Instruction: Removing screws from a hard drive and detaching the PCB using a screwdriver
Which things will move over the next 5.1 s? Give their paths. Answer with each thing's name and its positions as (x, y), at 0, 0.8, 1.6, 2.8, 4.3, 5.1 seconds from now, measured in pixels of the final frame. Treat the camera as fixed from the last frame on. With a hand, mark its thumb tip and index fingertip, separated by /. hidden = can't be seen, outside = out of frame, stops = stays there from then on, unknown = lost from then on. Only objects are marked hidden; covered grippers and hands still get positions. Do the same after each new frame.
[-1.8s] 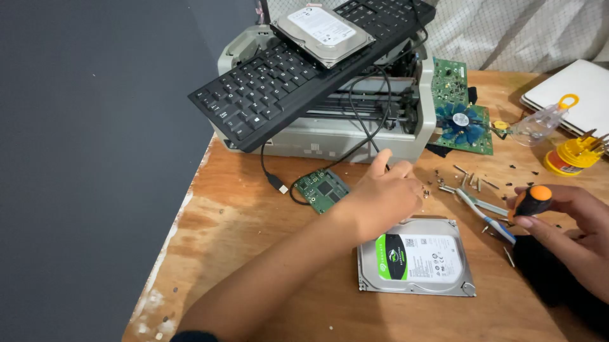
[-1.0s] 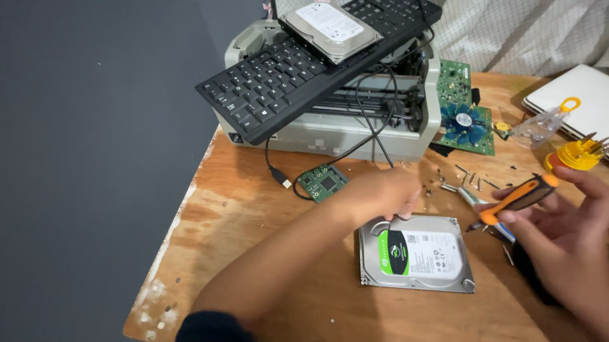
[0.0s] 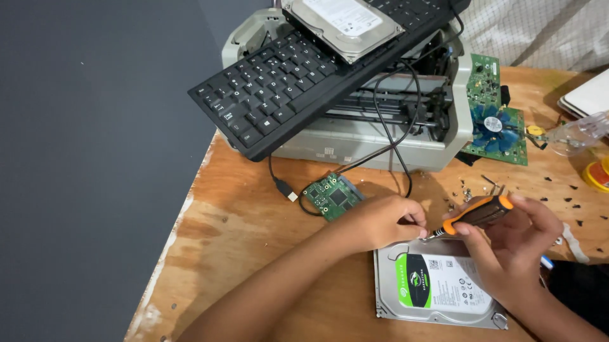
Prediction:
orange and black screwdriver: (473, 215) (469, 223) (463, 212) (462, 217) (450, 217) (454, 214)
left hand: (424, 234)/(422, 232) (422, 233)/(420, 229) (447, 243)/(439, 223) (448, 247)/(453, 224) (442, 244)/(450, 227) (439, 242)/(447, 226)
right hand: (461, 230)/(513, 206) (453, 238)/(504, 221) (485, 216)/(483, 190) (467, 220)/(469, 182) (456, 211)/(494, 209) (464, 233)/(437, 195)

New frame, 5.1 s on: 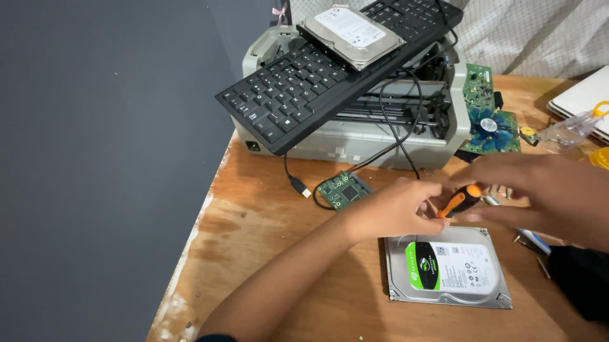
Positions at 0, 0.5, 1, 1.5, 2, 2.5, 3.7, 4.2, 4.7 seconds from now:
orange and black screwdriver: (459, 202) (458, 203) (450, 201) (448, 202) (446, 203) (575, 179) hidden hidden (584, 206)
left hand: (447, 227)/(453, 214) (445, 229)/(452, 223) (446, 226)/(447, 224) (450, 228)/(424, 225) (445, 229)/(422, 224) (437, 212)/(456, 213) (492, 226)/(492, 227) (493, 225)/(494, 225) (484, 224)/(490, 228)
right hand: (468, 218)/(442, 187) (471, 211)/(456, 198) (456, 204)/(465, 192) (464, 211)/(462, 199) (457, 219)/(475, 195) (580, 191)/(591, 179) unknown

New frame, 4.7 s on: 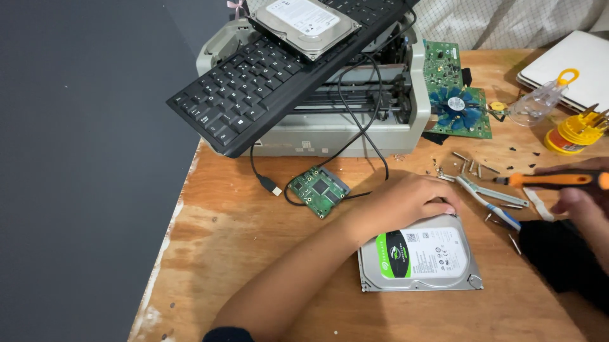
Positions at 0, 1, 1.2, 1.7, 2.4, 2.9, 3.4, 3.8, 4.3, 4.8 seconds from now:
orange and black screwdriver: (554, 180) (546, 181) (572, 173) (583, 174) (564, 179) (520, 197) (520, 198) (535, 193) stops
left hand: (452, 208)/(459, 212) (466, 214)/(471, 207) (478, 216)/(479, 218) (489, 222)/(485, 211) (460, 218)/(461, 216) (458, 217)/(457, 214) (461, 217)/(456, 210) (457, 211)/(461, 215) (465, 210)/(464, 218) (465, 206)/(455, 216)
right hand: (566, 192)/(560, 215) (553, 188)/(560, 165) (590, 176)/(581, 181) (596, 174)/(600, 156) (577, 184)/(581, 162) (529, 207)/(532, 181) (529, 211)/(531, 182) (545, 204)/(549, 178) (546, 202)/(553, 178) (545, 199)/(550, 176)

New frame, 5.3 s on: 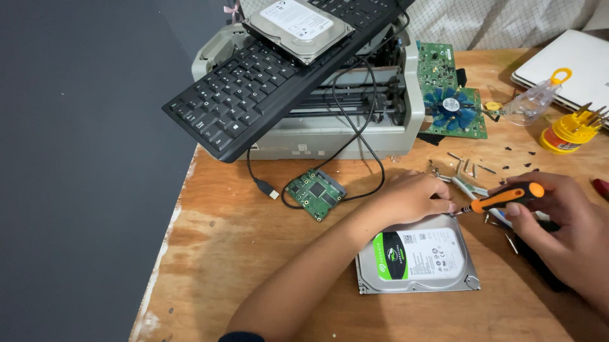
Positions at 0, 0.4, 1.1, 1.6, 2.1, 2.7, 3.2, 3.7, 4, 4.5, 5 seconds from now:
orange and black screwdriver: (504, 198) (504, 198) (496, 188) (495, 187) (500, 192) (493, 187) (491, 192) (498, 192) (489, 190) (492, 189) (487, 186)
left hand: (455, 207)/(444, 214) (452, 207)/(450, 213) (490, 220)/(487, 188) (482, 211)/(488, 184) (483, 209)/(487, 165) (487, 210)/(492, 177) (482, 210)/(488, 150) (481, 209)/(491, 153) (481, 211)/(492, 157) (481, 209)/(490, 152) (480, 213)/(482, 149)
right hand: (512, 210)/(517, 184) (509, 211)/(515, 181) (519, 190)/(530, 167) (521, 194)/(529, 170) (527, 198)/(520, 178) (494, 201)/(510, 169) (504, 193)/(496, 169) (517, 202)/(509, 161) (507, 200)/(508, 167) (510, 197)/(502, 160) (491, 199)/(500, 165)

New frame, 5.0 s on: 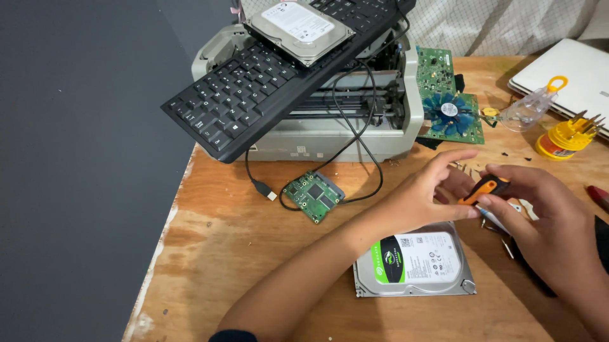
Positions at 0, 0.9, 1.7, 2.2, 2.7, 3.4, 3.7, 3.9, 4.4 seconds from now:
orange and black screwdriver: (482, 191) (489, 194) (486, 200) (540, 187) (532, 184) (509, 202) (507, 204) (502, 202) (375, 200)
left hand: (475, 217)/(478, 154) (469, 216)/(462, 144) (421, 186)/(424, 187) (420, 179)/(425, 185) (396, 212)/(394, 212) (351, 220)/(350, 223) (352, 219)/(350, 221) (353, 221)/(352, 223) (350, 221)/(345, 222)
right hand: (486, 204)/(495, 170) (479, 209)/(516, 182) (482, 216)/(512, 179) (531, 201)/(573, 162) (522, 195)/(550, 153) (507, 205)/(509, 188) (505, 211)/(507, 188) (500, 213)/(524, 171) (376, 216)/(383, 175)

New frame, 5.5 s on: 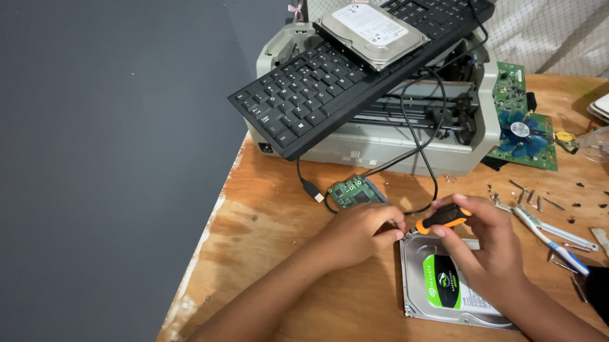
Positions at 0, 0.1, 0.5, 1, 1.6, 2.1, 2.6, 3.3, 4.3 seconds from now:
orange and black screwdriver: (442, 219) (444, 219) (442, 218) (441, 217) (425, 218) (424, 214) (423, 214) (422, 212) (417, 210)
left hand: (399, 233)/(401, 231) (398, 232)/(400, 232) (401, 233)/(402, 234) (401, 233)/(402, 232) (410, 241)/(405, 228) (415, 238)/(392, 235) (414, 239)/(405, 233) stops
right hand: (439, 232)/(457, 199) (442, 232)/(459, 199) (439, 232)/(458, 198) (441, 230)/(458, 195) (449, 224)/(421, 200) (438, 227)/(432, 210) (439, 223)/(428, 214) (426, 232)/(407, 189) (428, 212)/(429, 201)

